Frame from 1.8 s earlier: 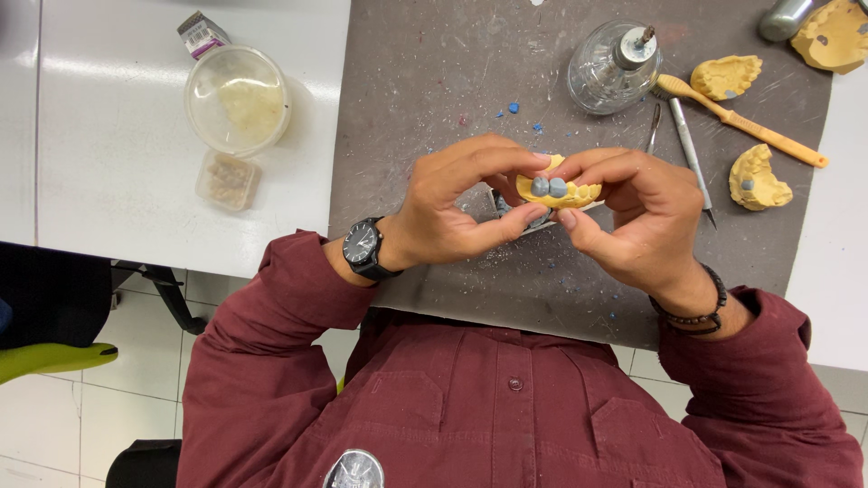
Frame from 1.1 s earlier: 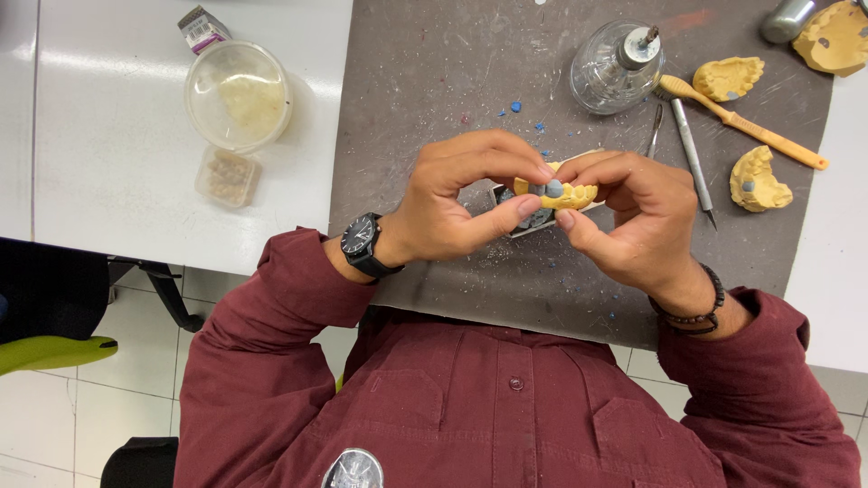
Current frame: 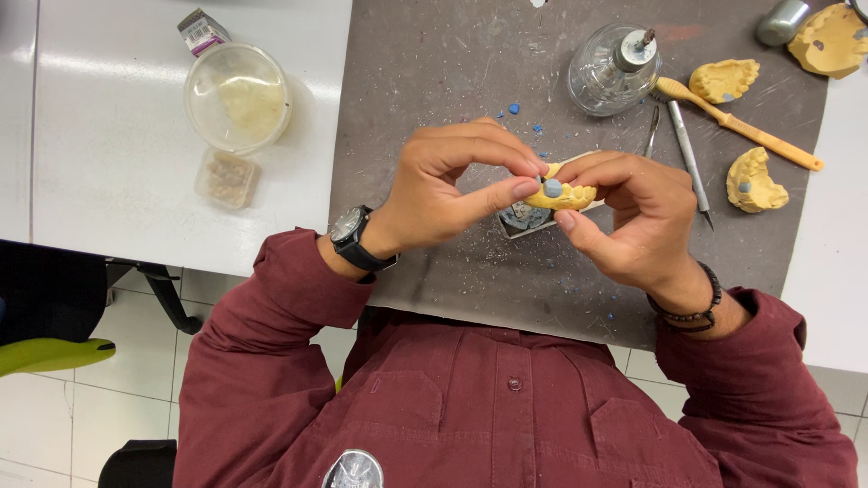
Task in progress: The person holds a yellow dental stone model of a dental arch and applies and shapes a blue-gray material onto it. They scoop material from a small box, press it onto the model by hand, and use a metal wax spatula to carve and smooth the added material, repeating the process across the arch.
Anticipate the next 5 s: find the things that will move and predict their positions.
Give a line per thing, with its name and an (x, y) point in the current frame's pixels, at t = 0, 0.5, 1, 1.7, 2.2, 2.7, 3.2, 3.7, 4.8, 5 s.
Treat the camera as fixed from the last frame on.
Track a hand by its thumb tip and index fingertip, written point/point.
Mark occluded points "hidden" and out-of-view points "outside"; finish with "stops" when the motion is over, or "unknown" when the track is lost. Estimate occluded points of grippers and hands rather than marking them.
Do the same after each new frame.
yellow dental arch model: (562, 192) (564, 195) (564, 199) (563, 183) (568, 179) (578, 181) (578, 181) (571, 179) (561, 195) (564, 198)
left hand: (525, 187)/(530, 176) (539, 226)/(547, 185) (537, 222)/(548, 180) (524, 200)/(535, 145) (525, 203)/(539, 169) (535, 206)/(546, 183) (539, 203)/(550, 176) (528, 187)/(549, 146) (528, 210)/(543, 179) (525, 198)/(534, 177)

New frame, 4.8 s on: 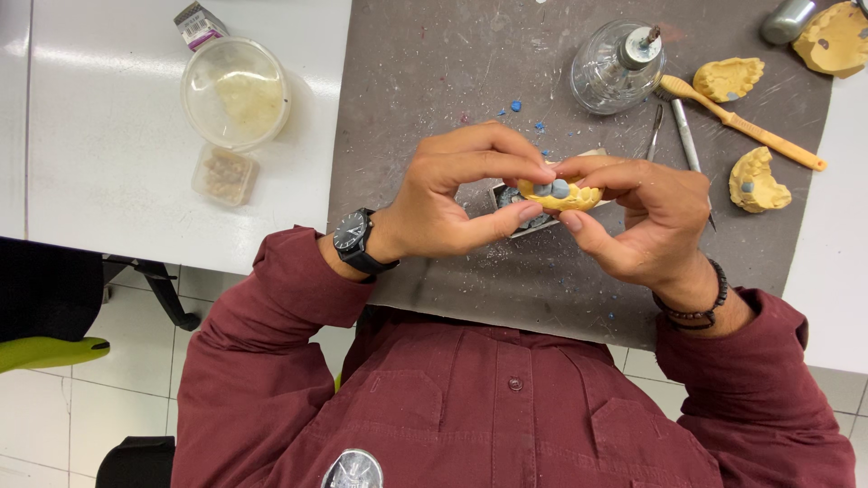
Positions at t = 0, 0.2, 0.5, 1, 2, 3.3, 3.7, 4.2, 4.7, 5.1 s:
yellow dental arch model: (563, 194) (565, 197) (566, 200) (567, 203) (576, 181) (519, 126) (517, 137) (518, 126) (522, 128) (522, 140)
metal wax spatula: (655, 136) (655, 136) (655, 136) (655, 136) hidden (784, 167) (798, 91) (782, 107) (736, 107) (732, 107)
left hand: (529, 209)/(545, 178) (527, 197)/(536, 176) (524, 202)/(532, 181) (541, 229)/(552, 193) (539, 219)/(553, 146) (534, 158)/(527, 95) (536, 164)/(529, 91) (518, 156)/(507, 67) (534, 167)/(511, 72) (538, 170)/(536, 98)
right hand: (568, 206)/(579, 182) (566, 211)/(578, 185) (567, 219)/(579, 188) (572, 217)/(583, 186) (563, 218)/(578, 186) (766, 149)/(793, 117) (792, 108)/(773, 106) (751, 82)/(766, 83) (697, 76)/(710, 75) (696, 75)/(707, 73)

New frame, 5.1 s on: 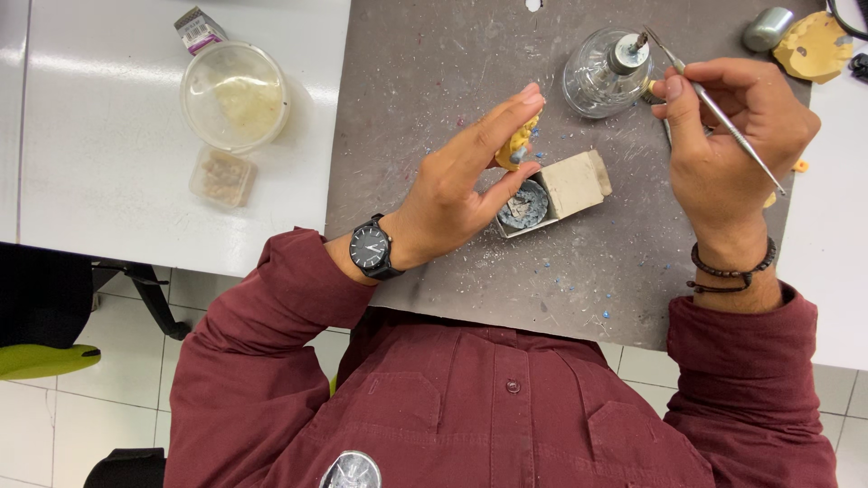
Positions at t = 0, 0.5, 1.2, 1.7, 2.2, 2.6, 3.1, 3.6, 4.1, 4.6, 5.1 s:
yellow dental arch model: (517, 142) (518, 140) (510, 171) (501, 186) (504, 209) (489, 195) (485, 171) (493, 166) (514, 171) (519, 177) (518, 177)
metal wax spatula: (717, 111) (716, 112) (711, 115) (712, 117) (711, 117) (727, 142) (626, 210) (655, 201) (686, 251) (678, 264) (681, 265)
left hand: (532, 172)/(530, 101) (527, 169)/(535, 114) (543, 199)/(530, 147) (532, 222)/(538, 199) (532, 234)/(532, 219) (528, 211)/(503, 167) (522, 179)/(489, 119) (526, 183)/(500, 125) (536, 213)/(527, 175) (533, 217)/(537, 181) (533, 218)/(541, 184)
right hand: (683, 80)/(693, 78) (681, 83)/(692, 78) (681, 89)/(687, 82) (679, 88)/(688, 84) (682, 93)/(689, 86) (663, 114)/(675, 112) (559, 199)/(570, 194) (583, 193)/(594, 184) (608, 227)/(629, 219) (599, 232)/(632, 232) (596, 228)/(628, 234)

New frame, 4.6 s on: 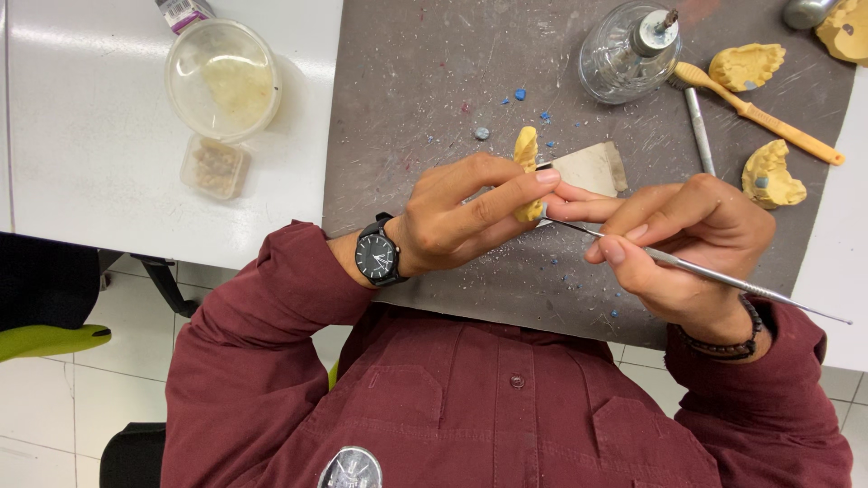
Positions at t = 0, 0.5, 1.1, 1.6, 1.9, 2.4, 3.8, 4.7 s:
yellow dental arch model: (528, 171) (527, 171) (527, 172) (528, 174) (529, 173) (519, 166) (502, 142) (514, 140)
metal wax spatula: (697, 270) (700, 270) (698, 270) (699, 266) (702, 274) (734, 136) (626, 241) (717, 210)
left hand: (542, 213)/(547, 177) (542, 213)/(551, 180) (542, 213)/(551, 180) (540, 215)/(551, 183) (541, 217)/(550, 183) (549, 204)/(540, 157) (535, 163)/(511, 99) (540, 171)/(529, 117)
right hand: (612, 232)/(648, 233) (610, 227)/(644, 235) (606, 229)/(639, 236) (618, 225)/(640, 233) (613, 235)/(644, 239) (694, 98)/(713, 91) (562, 219)/(578, 208) (628, 198)/(644, 190)

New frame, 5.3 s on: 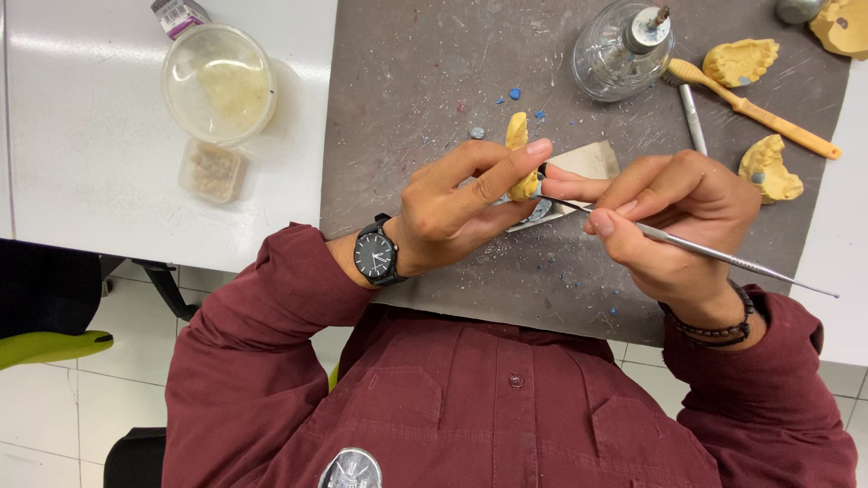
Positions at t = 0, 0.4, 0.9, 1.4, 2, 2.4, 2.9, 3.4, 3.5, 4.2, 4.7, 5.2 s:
left hand: (533, 195)/(543, 149) (532, 194)/(542, 149) (532, 195)/(542, 150) (532, 196)/(542, 151) (530, 198)/(540, 155) (530, 200)/(538, 162) (530, 201)/(539, 164) stops

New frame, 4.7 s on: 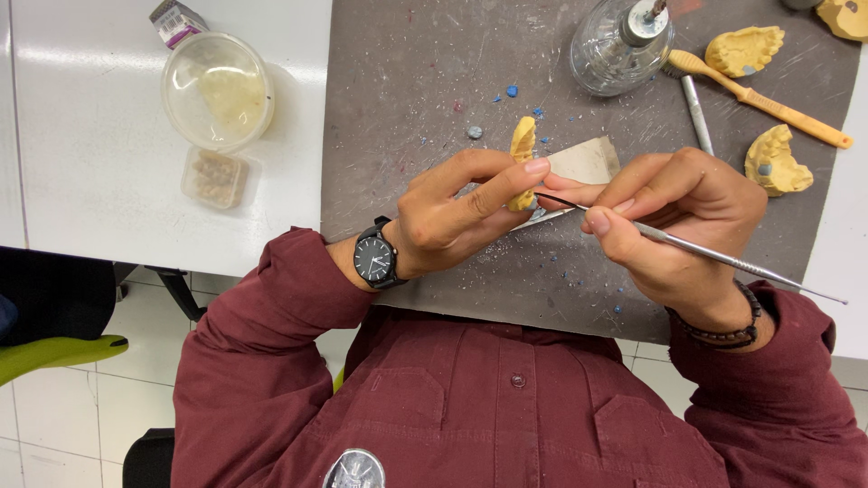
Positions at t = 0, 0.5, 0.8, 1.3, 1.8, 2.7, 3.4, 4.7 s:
yellow dental arch model: (523, 160) (523, 160) (523, 160) (520, 165) (528, 167) (528, 180) (469, 115) (525, 184)
metal wax spatula: (692, 247) (691, 246) (692, 245) (704, 241) (711, 142) (700, 125) (686, 161) (623, 176)
small blue-gray wax crown: (475, 131) (475, 131) (475, 131) (475, 131) (475, 131) (475, 131) hidden (547, 173)
left hand: (532, 198)/(538, 167) (535, 202)/(541, 166) (536, 201)/(540, 167) (545, 202)/(527, 150) (537, 209)/(525, 112) (555, 213)/(552, 156) (479, 135)/(435, 52) (516, 178)/(533, 107)
right hand: (598, 206)/(629, 211) (600, 205)/(631, 210) (600, 203)/(632, 209) (622, 196)/(655, 197) (677, 101)/(697, 93) (683, 88)/(688, 84) (646, 150)/(682, 157) (550, 179)/(560, 146)

